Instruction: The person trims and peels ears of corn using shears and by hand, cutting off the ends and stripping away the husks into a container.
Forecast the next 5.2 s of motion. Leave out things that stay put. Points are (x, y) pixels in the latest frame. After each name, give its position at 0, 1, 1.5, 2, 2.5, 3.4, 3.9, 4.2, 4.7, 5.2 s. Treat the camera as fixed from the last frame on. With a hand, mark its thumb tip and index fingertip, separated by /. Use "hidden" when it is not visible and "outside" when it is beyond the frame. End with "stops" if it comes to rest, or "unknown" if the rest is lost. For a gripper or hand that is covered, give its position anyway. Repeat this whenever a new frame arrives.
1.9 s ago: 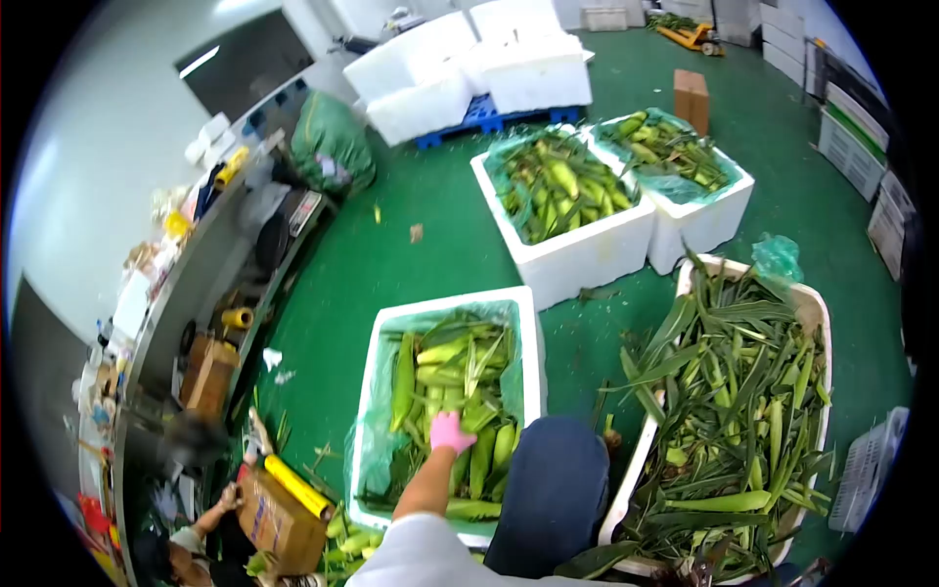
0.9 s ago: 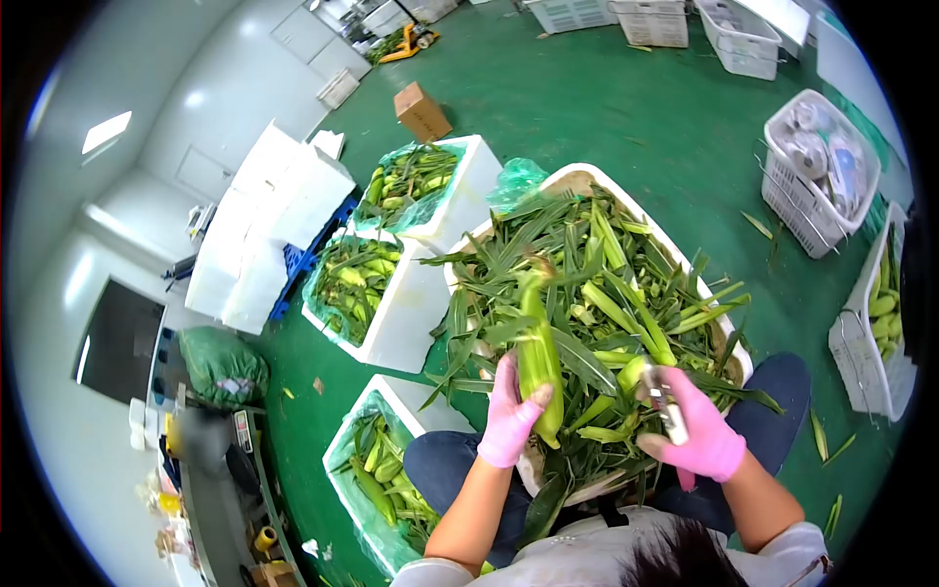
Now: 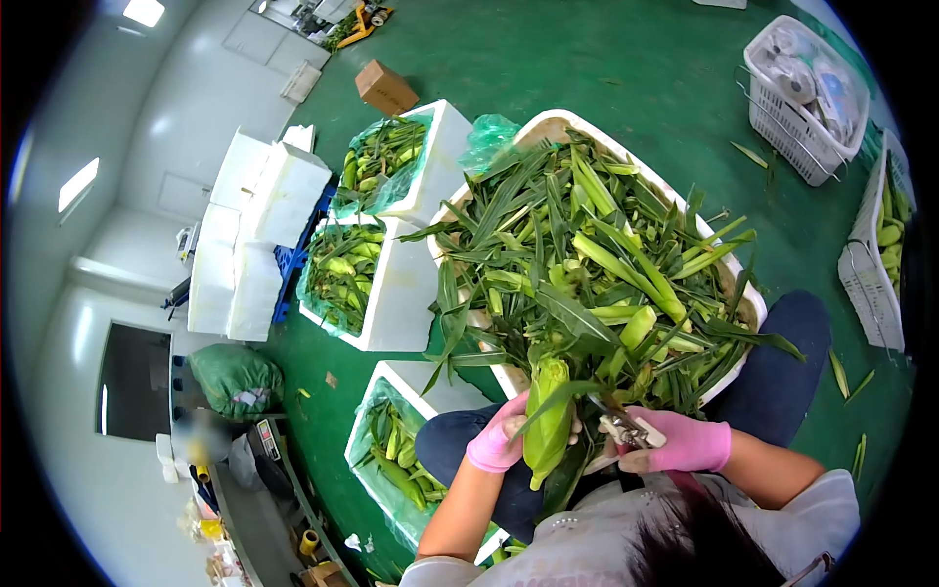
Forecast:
red-handled pruning shears: (628, 431) (600, 405) (563, 402) (589, 462) (597, 448) (625, 396) (639, 381) (662, 335) (609, 264) (597, 407)
ear of corn: (547, 418) (507, 391) (420, 501) (494, 581) hidden hidden hidden hidden hidden hidden
ear of corn: (491, 512) (491, 512) (491, 512) (491, 512) (503, 504) (549, 409) (565, 417) (589, 384) (471, 384) (459, 411)
left hand: (521, 424)/(570, 391) (454, 405)/(473, 377) (381, 493)/(405, 478) (445, 566)/(444, 562) (508, 517)/(495, 501) (563, 458)/(542, 393) (548, 435)/(584, 406) (595, 426)/(580, 363) (441, 371)/(493, 340) (474, 420)/(443, 376)
right hand: (619, 469)/(614, 444) (576, 432)/(583, 368) (566, 421)/(558, 412) (569, 459)/(562, 457) (612, 470)/(593, 447) (631, 436)/(606, 367) (642, 399)/(632, 383) (635, 370)/(631, 348) (636, 287)/(626, 247) (573, 438)/(569, 405)

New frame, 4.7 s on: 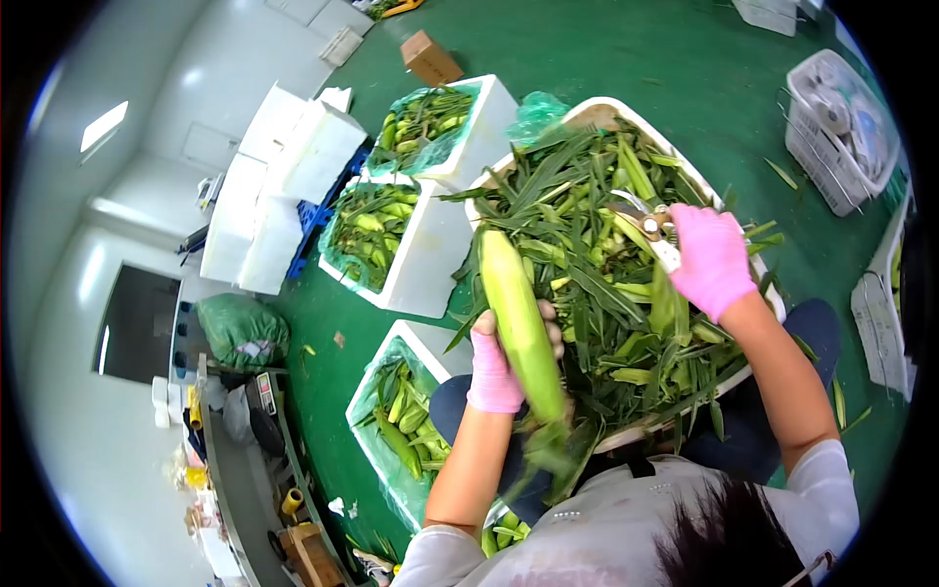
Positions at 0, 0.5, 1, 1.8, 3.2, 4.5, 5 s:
red-handled pruning shears: (656, 235) (632, 371) (650, 374) (631, 388) (608, 437) (651, 350) (685, 337)
ear of corn: (521, 326) (516, 342) (538, 330) (500, 351) (457, 550) hidden hidden
ear of corn: hidden hidden hidden hidden (487, 417) (585, 353) (636, 358)
left hand: (488, 312)/(538, 292) (520, 362)/(489, 317) (487, 342)/(513, 316) (480, 360)/(493, 334) (475, 405)/(476, 412) (576, 405)/(560, 354) (589, 381)/(619, 326)
right hand: (678, 260)/(672, 221) (608, 398)/(602, 368) (634, 414)/(630, 395) (607, 413)/(626, 368) (574, 444)/(579, 418) (647, 375)/(646, 331) (675, 385)/(660, 326)

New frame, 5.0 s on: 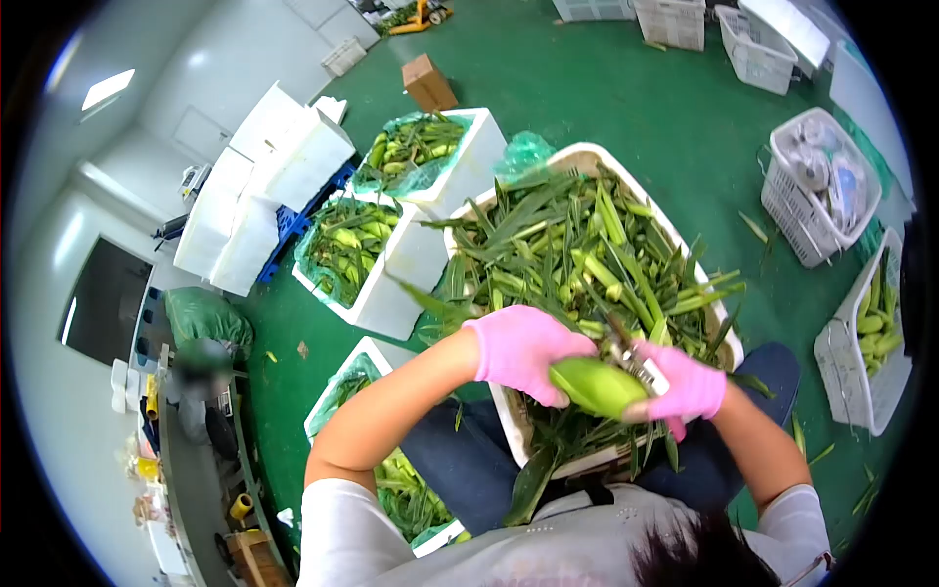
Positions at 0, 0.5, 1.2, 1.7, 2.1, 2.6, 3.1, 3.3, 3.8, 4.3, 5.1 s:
red-handled pruning shears: (643, 370) (619, 416) (619, 436) (617, 439) (588, 444) (602, 440) (589, 479) (597, 450) (574, 465) (606, 457) (577, 437)
ear of corn: (596, 386) (576, 378) (533, 383) (546, 438) (489, 468) (500, 480) (494, 489) (494, 483) outside hidden hidden
ear of corn: hidden hidden hidden hidden hidden hidden hidden hidden hidden (464, 446) (342, 500)
left hand: (551, 404)/(582, 356) (582, 378)/(579, 358) (551, 409)/(531, 362) (538, 454)/(574, 424) (471, 460)/(533, 469) (484, 475)/(541, 485) (482, 491)/(539, 493) (476, 483)/(534, 480) outside (476, 450)/(469, 458) (352, 515)/(370, 495)
right hand: (631, 411)/(620, 359) (598, 446)/(615, 396) (599, 470)/(594, 435) (608, 477)/(600, 456) (589, 477)/(570, 460) (597, 474)/(587, 458) (590, 519)/(564, 496) (593, 477)/(586, 463) (579, 455)/(569, 449) (577, 445)/(569, 444) (590, 446)/(564, 435)

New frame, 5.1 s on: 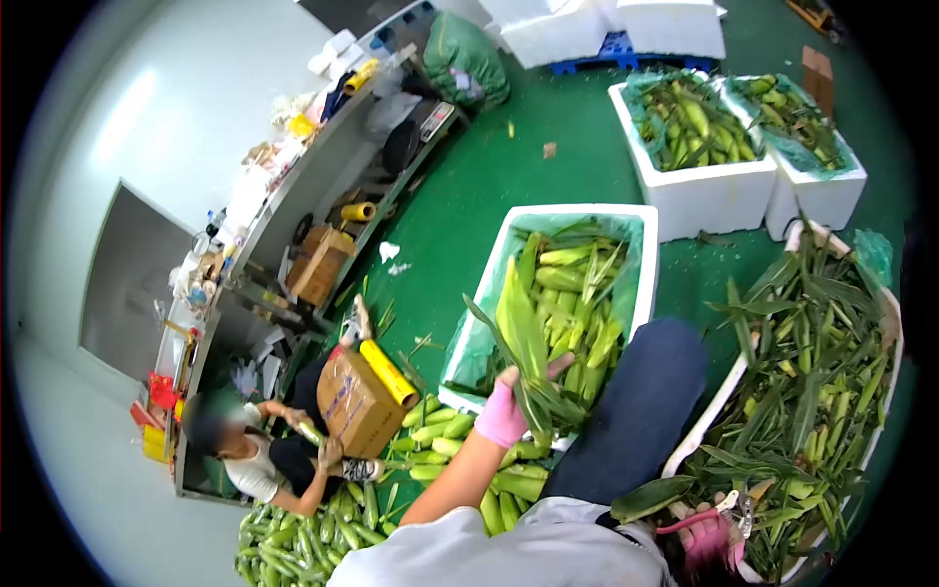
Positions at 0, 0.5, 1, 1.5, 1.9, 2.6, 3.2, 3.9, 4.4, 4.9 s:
red-handled pruning shears: (729, 511) (801, 561) (808, 523) (785, 569) (747, 564) (756, 541) (749, 568) (726, 475) (815, 413) (669, 485)
ear of corn: (524, 338) (855, 436) (810, 483) (811, 515) (784, 515) (737, 496) (746, 512) (693, 442) (529, 419) hidden
left hand: (519, 364)/(552, 359) (825, 476)/(855, 409) (792, 503)/(808, 470) (813, 449)/(842, 425) (810, 480)/(806, 487) (760, 512)/(754, 491) (767, 531)/(754, 523) (693, 385)/(720, 402) (509, 381)/(544, 389) (537, 380)/(545, 386)
right hand: (731, 531)/(720, 494) (772, 574)/(815, 534) (796, 533)/(808, 521) (785, 556)/(792, 538) (740, 556)/(771, 541) (736, 551)/(760, 530) outside/(754, 546) (731, 479)/(717, 468) (815, 414)/(807, 410) (669, 497)/(675, 471)

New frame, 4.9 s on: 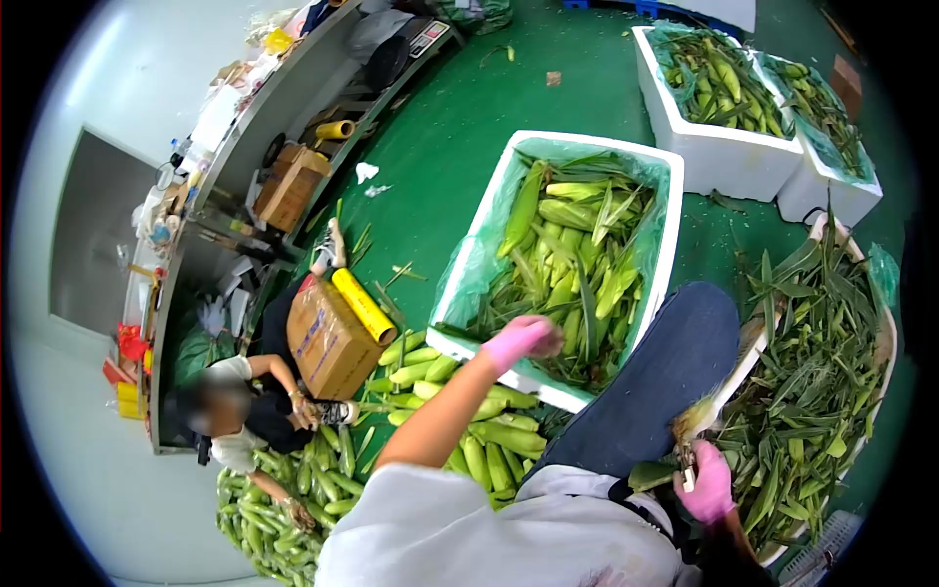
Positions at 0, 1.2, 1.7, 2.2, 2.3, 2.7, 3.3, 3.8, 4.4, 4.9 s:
red-handled pruning shears: (687, 462) (806, 505) (806, 511) (812, 559) (806, 553) (787, 524) (790, 513) (776, 547) (769, 550) (809, 536)
ear of corn: hidden (824, 446) (816, 479) (838, 511) (829, 505) (801, 487) (804, 476) (780, 492) (764, 502) (792, 511)
left hand: (549, 330)/(556, 337) (782, 464)/(829, 421) (792, 490)/(827, 459) (762, 496)/(777, 511) (779, 512)/(798, 497) (818, 493)/(811, 468) (784, 492)/(814, 448) (763, 520)/(798, 475) (758, 524)/(770, 498) (765, 509)/(809, 492)
right hand: (685, 475)/(695, 448) (784, 524)/(820, 480) (795, 519)/(795, 513) (801, 567)/(821, 522) (787, 562)/(815, 520) (775, 526)/(813, 504) (773, 521)/(809, 492) (755, 570)/(766, 537) (749, 570)/(765, 536) (797, 544)/(798, 527)

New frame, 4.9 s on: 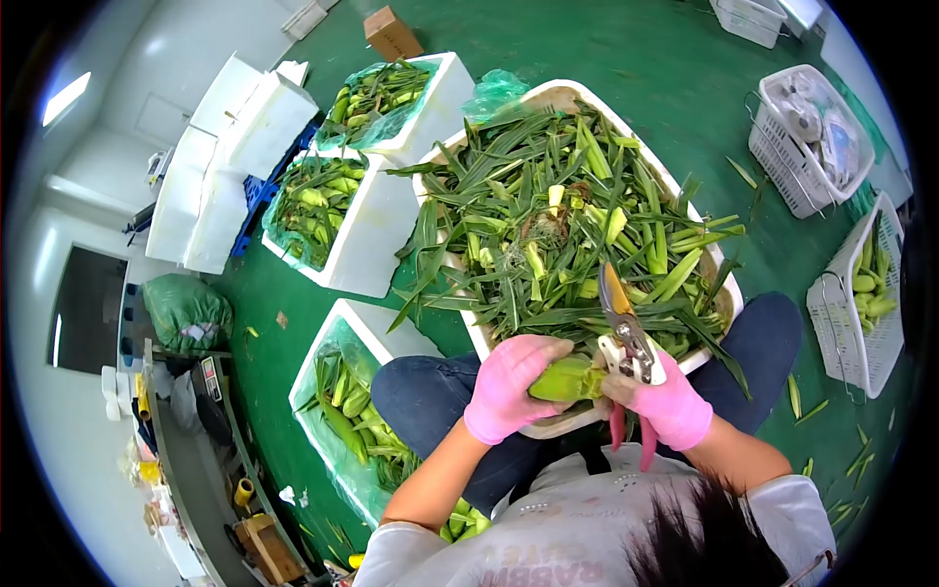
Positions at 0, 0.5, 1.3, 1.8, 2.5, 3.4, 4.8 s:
red-handled pruning shears: (628, 346) (585, 347) (491, 380) (616, 351) (627, 370) (578, 406) (652, 304)
ear of corn: (566, 380) (541, 386) (453, 433) outside hidden hidden hidden
ear of corn: hidden hidden hidden hidden hidden (399, 426) (580, 363)
left hand: (565, 399)/(565, 344) (552, 409)/(527, 343) (469, 470)/(417, 408) outside/(453, 584) (427, 439)/(409, 447) (398, 429)/(413, 411) (545, 388)/(562, 325)
right hand: (608, 384)/(599, 368) (574, 386)/(562, 360) (477, 416)/(461, 378) (605, 356)/(604, 349) (610, 374)/(603, 360) (592, 417)/(565, 398) (645, 350)/(621, 340)

